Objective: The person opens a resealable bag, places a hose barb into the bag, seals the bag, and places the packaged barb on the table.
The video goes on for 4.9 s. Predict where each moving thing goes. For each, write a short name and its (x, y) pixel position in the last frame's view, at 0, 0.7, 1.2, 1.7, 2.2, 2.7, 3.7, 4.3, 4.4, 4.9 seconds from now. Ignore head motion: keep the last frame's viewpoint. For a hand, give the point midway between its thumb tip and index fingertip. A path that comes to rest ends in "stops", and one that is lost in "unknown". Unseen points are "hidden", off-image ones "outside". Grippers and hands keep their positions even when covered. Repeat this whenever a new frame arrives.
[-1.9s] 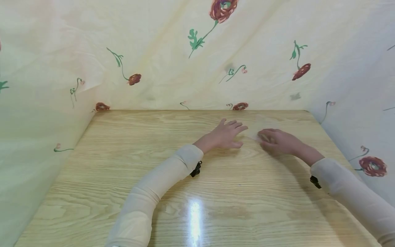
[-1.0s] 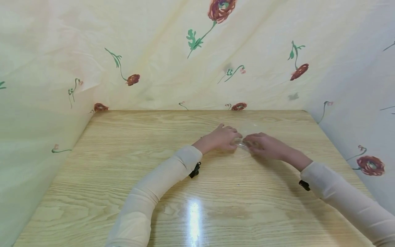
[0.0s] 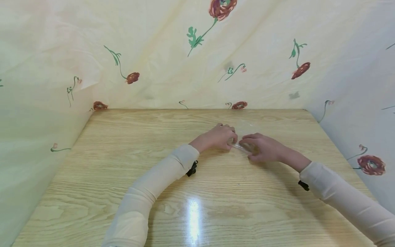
clear resealable plastic bag: (246, 135) (245, 134) (243, 133) (241, 131) (238, 127) (233, 123) (215, 122) (198, 124) (196, 125) (191, 128)
left hand: (239, 146) (237, 145) (237, 143) (236, 138) (234, 128) (230, 118) (212, 105) (199, 104) (198, 104) (196, 107)
right hand: (251, 149) (254, 150) (255, 147) (257, 139) (257, 129) (252, 119) (233, 110) (217, 113) (216, 114) (211, 120)

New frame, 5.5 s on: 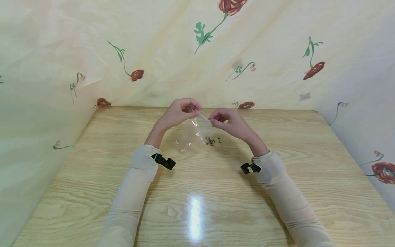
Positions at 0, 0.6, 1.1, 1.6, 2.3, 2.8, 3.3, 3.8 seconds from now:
left hand: (206, 112) (208, 114) (210, 116) (211, 117) (210, 117) (209, 117) (211, 118) (212, 120)

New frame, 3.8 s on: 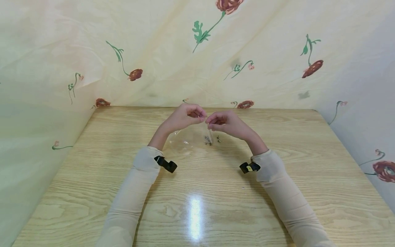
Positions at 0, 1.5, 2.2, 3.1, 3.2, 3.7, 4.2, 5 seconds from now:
clear resealable plastic bag: (189, 134) (190, 131) (193, 130) (194, 130) (194, 130) (195, 128) stops

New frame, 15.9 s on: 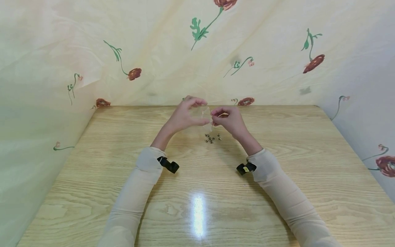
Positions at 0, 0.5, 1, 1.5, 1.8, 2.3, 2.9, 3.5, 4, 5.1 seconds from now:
clear resealable plastic bag: (203, 117) (203, 118) (201, 118) (201, 119) (201, 119) (201, 120) (200, 124) stops
left hand: (215, 113) (219, 120) (218, 119) (216, 120) (215, 120) (214, 122) (212, 127) stops
right hand: (218, 116) (217, 116) (216, 116) (217, 116) (216, 118) (218, 118) (223, 115) (227, 123) (227, 133) (228, 138)

